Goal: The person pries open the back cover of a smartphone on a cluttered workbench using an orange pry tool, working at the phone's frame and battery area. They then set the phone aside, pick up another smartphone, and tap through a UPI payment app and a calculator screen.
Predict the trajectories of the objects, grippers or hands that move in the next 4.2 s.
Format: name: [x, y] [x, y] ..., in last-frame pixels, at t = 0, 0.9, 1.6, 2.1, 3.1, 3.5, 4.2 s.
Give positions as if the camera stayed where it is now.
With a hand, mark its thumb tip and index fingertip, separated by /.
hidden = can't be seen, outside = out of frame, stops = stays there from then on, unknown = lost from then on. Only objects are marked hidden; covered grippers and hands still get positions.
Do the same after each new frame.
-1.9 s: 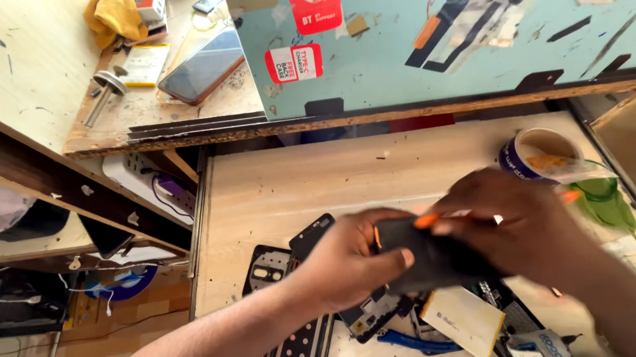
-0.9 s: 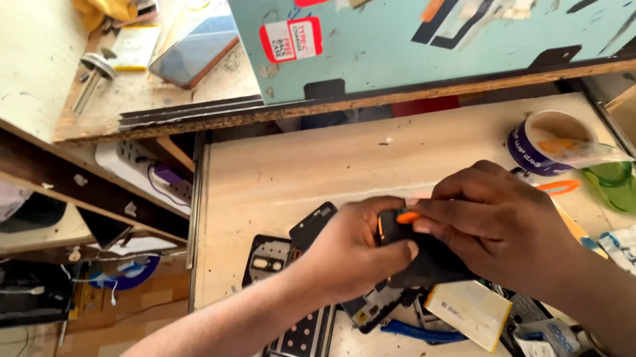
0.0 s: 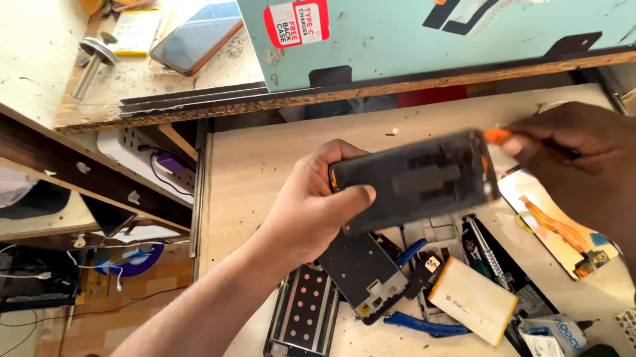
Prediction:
black phone frame with orange marks: [414, 181] [382, 166] [387, 178] [375, 161] [359, 174] [385, 206] [401, 237]
orange and blue brush-like pry tool: [566, 151] hidden [497, 183] [475, 198] [461, 210] [493, 187] [507, 178]
left hand: [369, 198]/[377, 173] [367, 180]/[368, 160] [381, 188]/[381, 169] [356, 170]/[386, 154] [338, 138]/[398, 169] [390, 187]/[411, 194] [403, 224]/[395, 141]
right hand: [509, 157]/[501, 150] outside/[433, 356] [423, 203]/[428, 184] [425, 222]/[408, 208] [415, 229]/[410, 213] [427, 203]/[433, 188] [440, 188]/[443, 174]

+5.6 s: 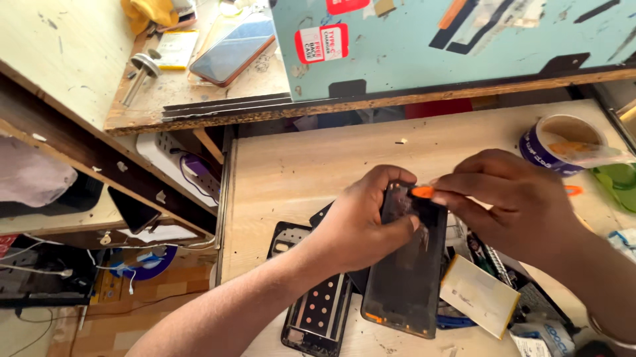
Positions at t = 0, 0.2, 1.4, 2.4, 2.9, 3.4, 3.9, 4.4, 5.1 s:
black phone frame with orange marks: [406, 260] [410, 279] [407, 263] [407, 271] [438, 283] [438, 276] [424, 245] [430, 248] [426, 240]
orange and blue brush-like pry tool: [497, 190] [479, 199] [507, 206] [522, 206] [528, 197] [479, 199] [488, 185] [470, 191] [485, 185]
left hand: [416, 224]/[409, 183] [419, 236]/[414, 189] [425, 233]/[422, 232] [424, 230]/[432, 223] [426, 235]/[433, 203] [430, 239]/[438, 222] [415, 221]/[421, 199] [421, 227]/[429, 197] [418, 218]/[421, 195]
right hand: [433, 204]/[428, 189] [430, 208]/[426, 190] [457, 223]/[445, 202] [472, 222]/[462, 197] [442, 207]/[464, 194] [428, 208]/[450, 200] [423, 197]/[444, 188] [420, 196]/[440, 187] [421, 190]/[444, 180]

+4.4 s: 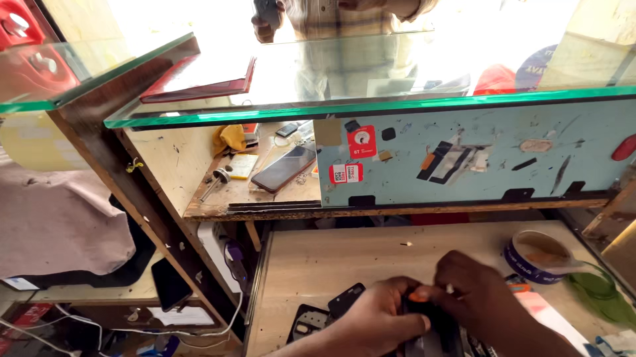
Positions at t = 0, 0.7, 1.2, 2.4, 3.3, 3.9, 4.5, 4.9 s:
black phone frame with orange marks: [431, 335] [427, 326] outside outside outside outside hidden hidden
orange and blue brush-like pry tool: [470, 292] [483, 287] [472, 297] hidden hidden hidden hidden hidden
smartphone with portrait wallpaper: [284, 168] [284, 168] [284, 168] [287, 162] [404, 243] [412, 251] [423, 255] [425, 246]
left hand: [427, 322]/[433, 295] [424, 313]/[426, 292] [426, 333]/[428, 311] [307, 180]/[267, 155] [407, 261]/[386, 236] [359, 257]/[391, 241] [379, 263]/[405, 248] [383, 256]/[408, 232]
right hand: [425, 293]/[444, 287] [426, 288]/[447, 281] [425, 298]/[446, 293] [421, 310]/[407, 276] [414, 325]/[391, 256] [413, 295]/[402, 265] [444, 271]/[414, 264] [468, 240]/[428, 254]

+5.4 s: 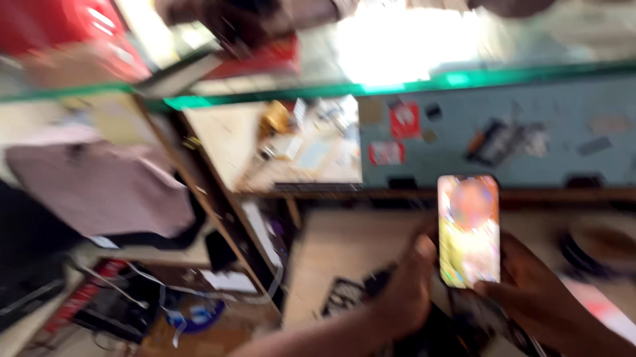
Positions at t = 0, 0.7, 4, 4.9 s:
smartphone with portrait wallpaper: [469, 231] [458, 254] [307, 157] [307, 157]
smartphone in brown case: hidden hidden [147, 250] [463, 231]
left hand: [423, 242]/[461, 222] [406, 220]/[454, 216] [158, 290]/[172, 277] [462, 293]/[456, 238]
right hand: [484, 282]/[471, 237] [483, 259]/[455, 248] [489, 266]/[486, 241] [484, 255]/[483, 215]

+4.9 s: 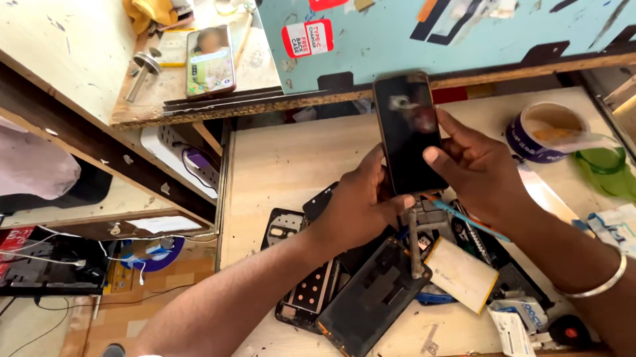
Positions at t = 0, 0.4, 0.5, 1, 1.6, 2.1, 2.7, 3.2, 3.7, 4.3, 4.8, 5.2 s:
smartphone in brown case: [410, 133] [411, 123] [410, 122] [415, 120] [431, 144] [418, 135] [419, 138] [415, 135] [422, 135] [448, 114] [479, 94] [472, 98]
left hand: [410, 198]/[404, 142] [406, 197]/[395, 128] [405, 196]/[391, 128] [402, 195]/[389, 129] [404, 213]/[400, 151] [399, 203]/[393, 133] [399, 205]/[392, 137] [395, 201]/[389, 137] [400, 203]/[388, 140] [399, 196]/[386, 136] [399, 195]/[388, 144] [385, 187]/[394, 147]
right hand: [431, 156]/[431, 110] [439, 176]/[444, 97] [423, 190]/[448, 95] [426, 189]/[427, 110] [441, 149]/[421, 143] [454, 140]/[417, 135] [454, 136]/[422, 132] [432, 166]/[415, 126] [430, 180]/[406, 138] [464, 137]/[438, 123] [504, 97]/[459, 101] [499, 101]/[454, 103]

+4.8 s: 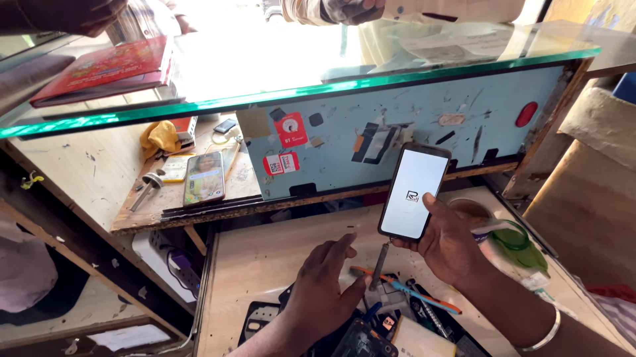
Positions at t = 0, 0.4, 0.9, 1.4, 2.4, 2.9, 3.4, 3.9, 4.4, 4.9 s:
smartphone in brown case: [414, 192] [410, 195] [407, 197] [406, 197] [404, 197] [410, 203] [397, 201] stops
left hand: [365, 280]/[350, 235] [352, 273]/[355, 237] [350, 273]/[355, 239] [349, 271]/[353, 243] [352, 263]/[355, 252] [350, 269]/[357, 259] [349, 268]/[355, 256] stops
right hand: [431, 194]/[402, 198] [429, 197]/[399, 200] [420, 209]/[399, 204] [421, 207]/[398, 203] [413, 210]/[399, 206] [423, 199]/[398, 207] [401, 240]/[393, 210] [391, 247]/[390, 213] [413, 207]/[392, 213] [391, 242]/[392, 214]

